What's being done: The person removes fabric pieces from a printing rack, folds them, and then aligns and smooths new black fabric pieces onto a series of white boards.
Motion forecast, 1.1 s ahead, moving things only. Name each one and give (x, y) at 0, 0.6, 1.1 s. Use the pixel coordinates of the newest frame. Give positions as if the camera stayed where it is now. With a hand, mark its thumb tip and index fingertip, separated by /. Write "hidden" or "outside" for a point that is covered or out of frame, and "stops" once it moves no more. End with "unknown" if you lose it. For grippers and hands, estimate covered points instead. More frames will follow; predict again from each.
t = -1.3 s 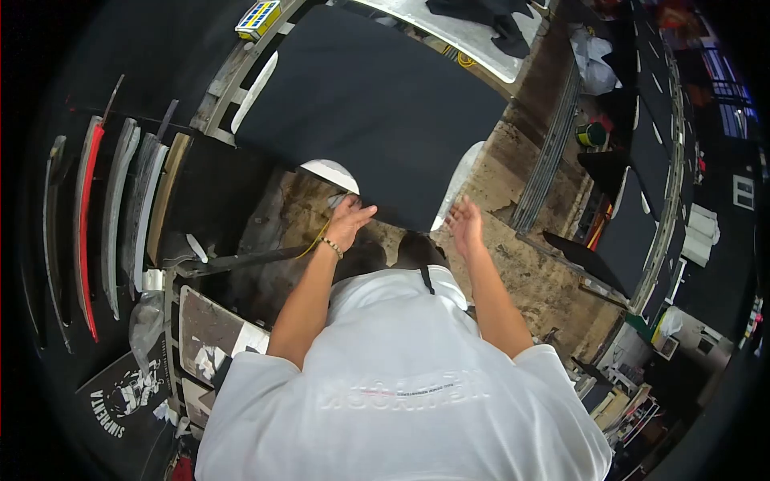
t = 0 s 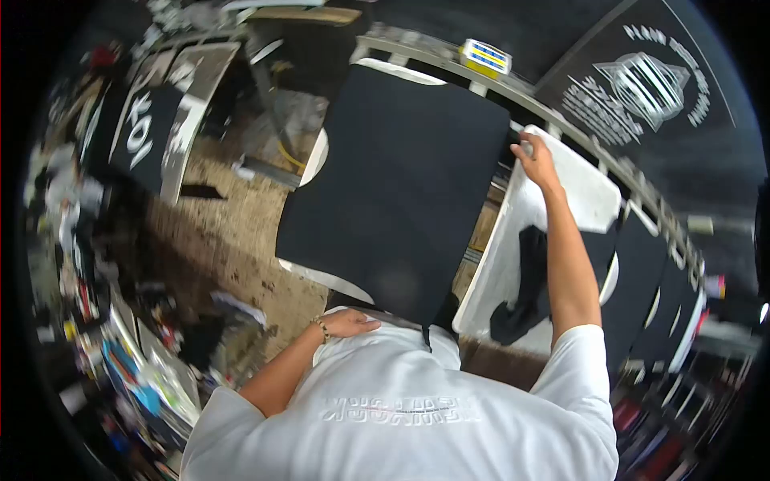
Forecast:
left hand: (376, 322)/(358, 329) (418, 312)/(416, 325) (420, 325)/(419, 334)
right hand: (514, 143)/(521, 131) (500, 113)/(500, 116) (511, 107)/(519, 106)

